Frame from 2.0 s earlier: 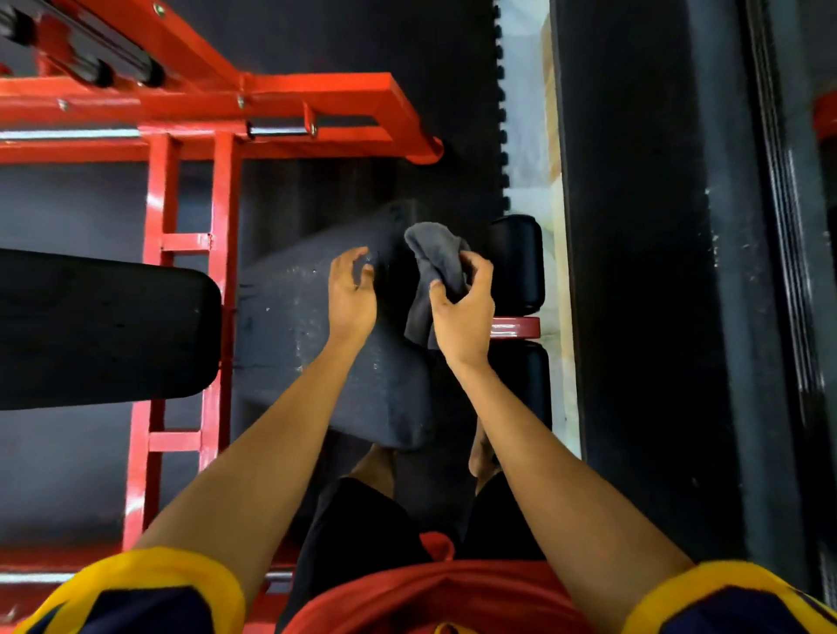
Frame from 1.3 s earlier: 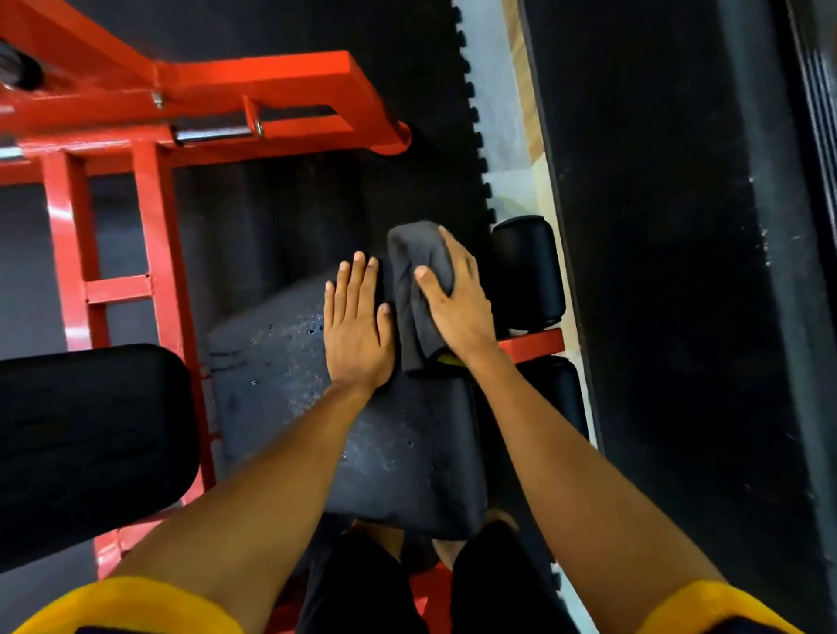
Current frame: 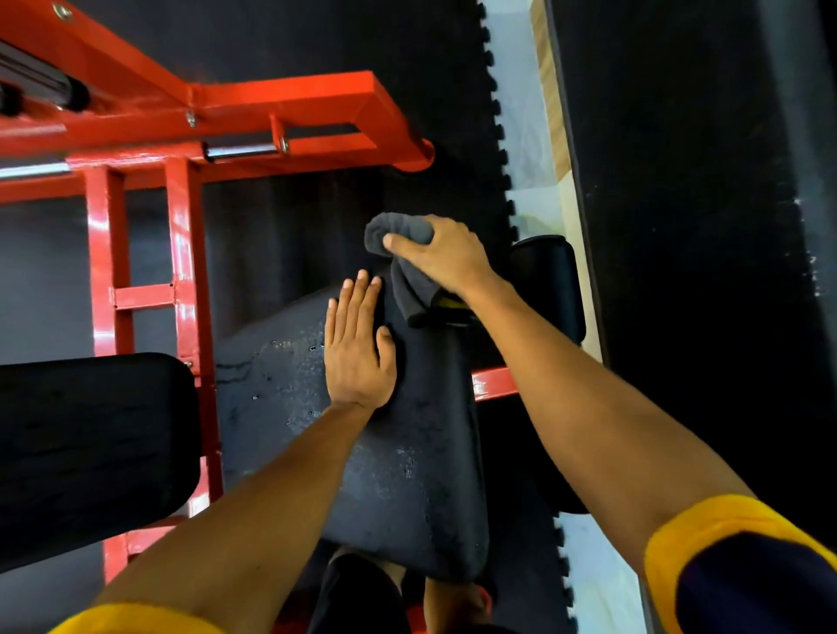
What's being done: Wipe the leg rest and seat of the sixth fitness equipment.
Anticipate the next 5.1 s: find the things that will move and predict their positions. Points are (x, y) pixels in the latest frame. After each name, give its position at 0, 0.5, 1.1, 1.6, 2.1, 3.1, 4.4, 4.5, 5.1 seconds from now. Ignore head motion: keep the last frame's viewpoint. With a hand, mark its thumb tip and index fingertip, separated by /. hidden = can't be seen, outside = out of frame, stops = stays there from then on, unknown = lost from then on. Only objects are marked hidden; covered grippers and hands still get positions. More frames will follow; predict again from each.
gray and yellow cleaning cloth: (413, 265) (417, 273) (437, 315) (447, 362) (465, 415) (475, 510) (421, 564) (454, 569) (448, 509)
left hand: (378, 326)/(370, 280) (377, 327)/(369, 281) (378, 324)/(369, 279) (382, 330)/(370, 287) (386, 406)/(370, 362) (392, 462)/(380, 414) (389, 468)/(389, 411) (388, 466)/(389, 411) (379, 456)/(388, 410)
right hand: (385, 240)/(411, 232) (393, 274)/(425, 229) (408, 327)/(448, 277) (427, 363)/(470, 326) (446, 425)/(486, 402) (456, 522)/(495, 469) (373, 530)/(434, 565) (418, 526)/(474, 550) (421, 476)/(471, 450)

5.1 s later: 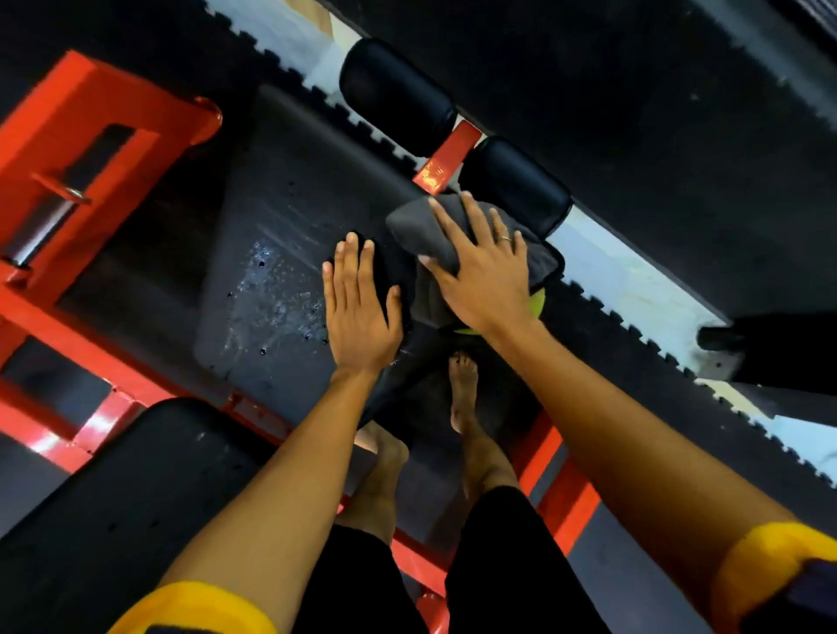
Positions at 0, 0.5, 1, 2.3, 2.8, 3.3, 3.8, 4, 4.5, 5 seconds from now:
gray and yellow cleaning cloth: (464, 255) (450, 261) (434, 256) (272, 138) (274, 156) (242, 187) (238, 206) (251, 163) (271, 254) (236, 254)
left hand: (388, 282)/(360, 243) (340, 285)/(305, 254) (335, 282)/(296, 252) (272, 250)/(232, 238) (279, 243)/(235, 239) (277, 253)/(238, 254) (276, 261)/(226, 271) (271, 262)/(222, 265) (290, 342)/(258, 362) (289, 340)/(257, 365)
right hand: (425, 253)/(440, 201) (421, 301)/(395, 257) (409, 318)/(394, 247) (241, 174)/(205, 122) (297, 229)/(240, 172) (223, 221)/(210, 187) (227, 247)/(209, 214) (250, 176)/(218, 150) (331, 287)/(276, 292) (281, 299)/(216, 290)

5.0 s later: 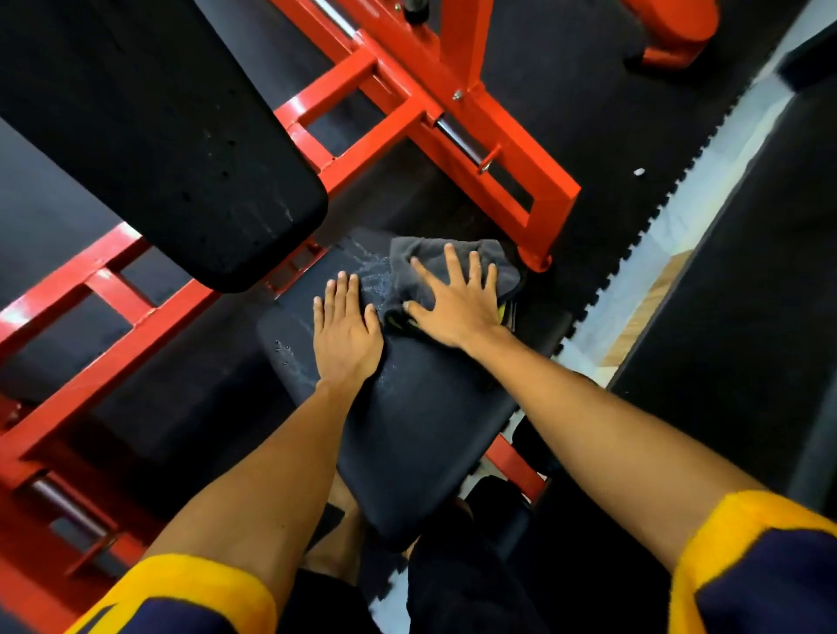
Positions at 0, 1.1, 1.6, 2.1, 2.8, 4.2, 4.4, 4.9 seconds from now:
gray and yellow cleaning cloth: (445, 277) (371, 242) (418, 262) (396, 252) (422, 262) (313, 282) (348, 257) (357, 267)
left hand: (366, 306)/(347, 276) (365, 296)/(342, 273) (363, 298)/(342, 273) (362, 298)/(342, 273) (324, 309)/(311, 291) (311, 340)/(272, 327) (312, 336)/(280, 320) (308, 337)/(278, 320)
right hand: (404, 305)/(416, 257) (349, 227)/(369, 212) (401, 268)/(414, 227) (398, 271)/(400, 229) (414, 300)/(399, 253) (291, 306)/(284, 277) (321, 264)/(319, 243) (354, 291)/(330, 251)

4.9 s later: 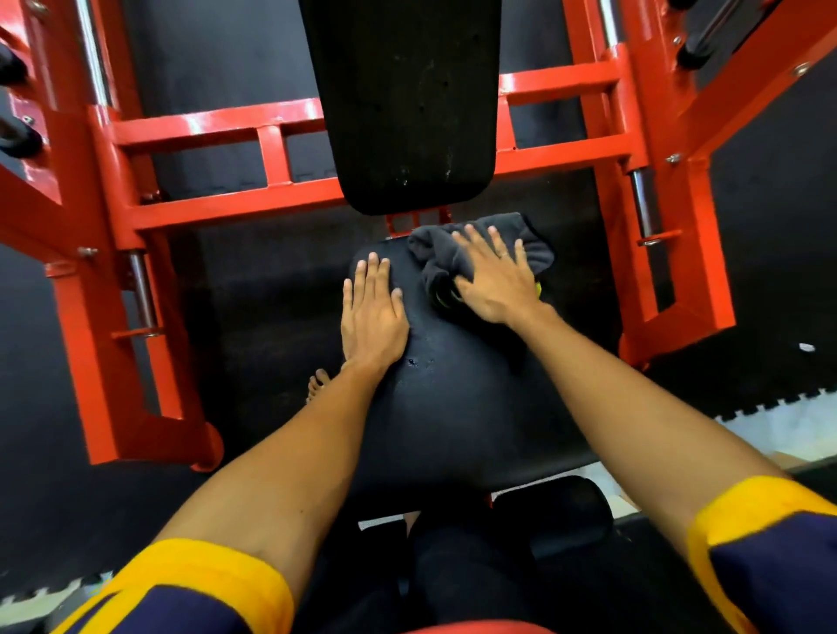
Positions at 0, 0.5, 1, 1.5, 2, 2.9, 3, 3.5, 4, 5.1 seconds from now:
gray and yellow cleaning cloth: (473, 259) (458, 279) (429, 349) (410, 327) (391, 262) (353, 288) (359, 274) (350, 308) (343, 319) (357, 371)
left hand: (392, 290)/(379, 258) (362, 332)/(337, 322) (355, 356)/(339, 347) (357, 374)/(340, 350) (356, 358)/(337, 349) (357, 359)/(344, 364) (358, 365)/(346, 373) (358, 386)/(344, 401) (343, 412)/(333, 416) (338, 456)/(349, 450)
right hand: (456, 278)/(460, 230) (441, 303)/(442, 254) (386, 382)/(405, 323) (386, 367)/(391, 310) (373, 273)/(359, 230) (350, 308)/(341, 289) (346, 281)/(337, 254) (341, 345)/(338, 314) (322, 356)/(341, 336) (329, 410)/(332, 367)

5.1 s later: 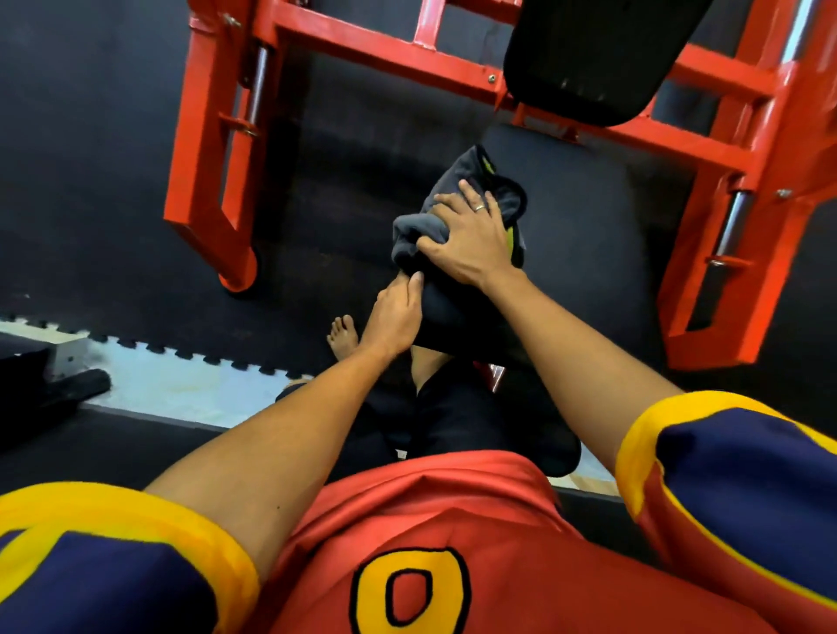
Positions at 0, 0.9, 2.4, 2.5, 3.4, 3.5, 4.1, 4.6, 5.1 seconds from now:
gray and yellow cleaning cloth: (458, 220) (441, 257) (317, 137) (328, 91) outside outside outside outside outside
left hand: (417, 276)/(418, 285) (379, 316)/(395, 303) (268, 65)/(269, 5) (252, 6)/outside outside outside unknown
right hand: (424, 237)/(433, 210) (393, 267)/(413, 236) (381, 99)/(375, 78) (400, 38)/(408, 24) outside outside outside outside unknown

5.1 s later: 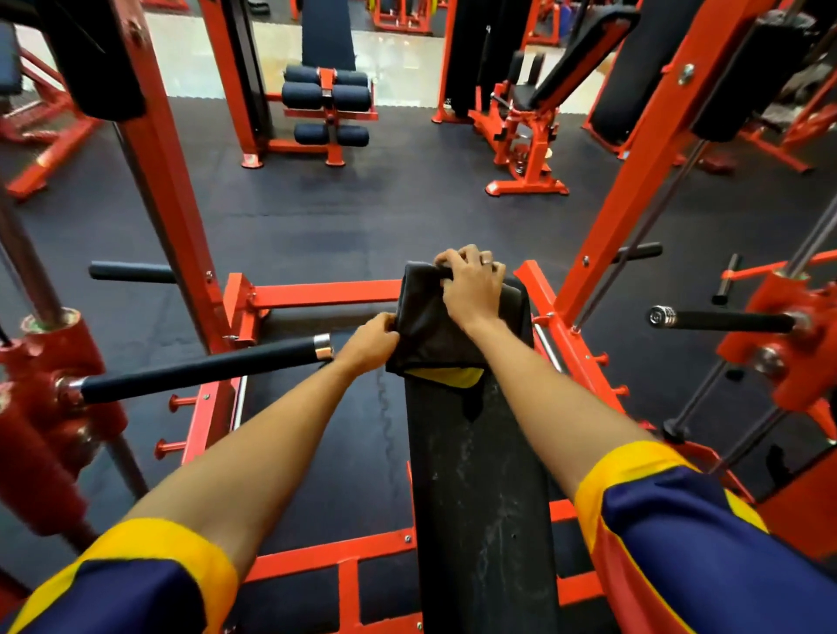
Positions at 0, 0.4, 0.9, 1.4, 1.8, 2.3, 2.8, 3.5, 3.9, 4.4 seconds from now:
gray and yellow cleaning cloth: (441, 324) (456, 310) (492, 287) (500, 289) (510, 308) (505, 312) (502, 291) (516, 332) (515, 345) (518, 323)
left hand: (392, 339)/(399, 324) (400, 293)/(408, 310) (402, 288)/(418, 282) (411, 278)/(424, 276) (419, 277)/(427, 273) (445, 272)/(451, 271) (456, 274)/(459, 271) (459, 275)/(467, 266) (461, 289)/(481, 273) (468, 296)/(489, 278)
right hand: (448, 283)/(441, 264) (397, 314)/(422, 274) (450, 267)/(464, 272) (460, 264)/(475, 269) (468, 314)/(489, 277) (466, 321)/(484, 285) (484, 267)/(498, 263) (488, 323)/(531, 312) (481, 330)/(516, 317) (505, 308)/(535, 303)

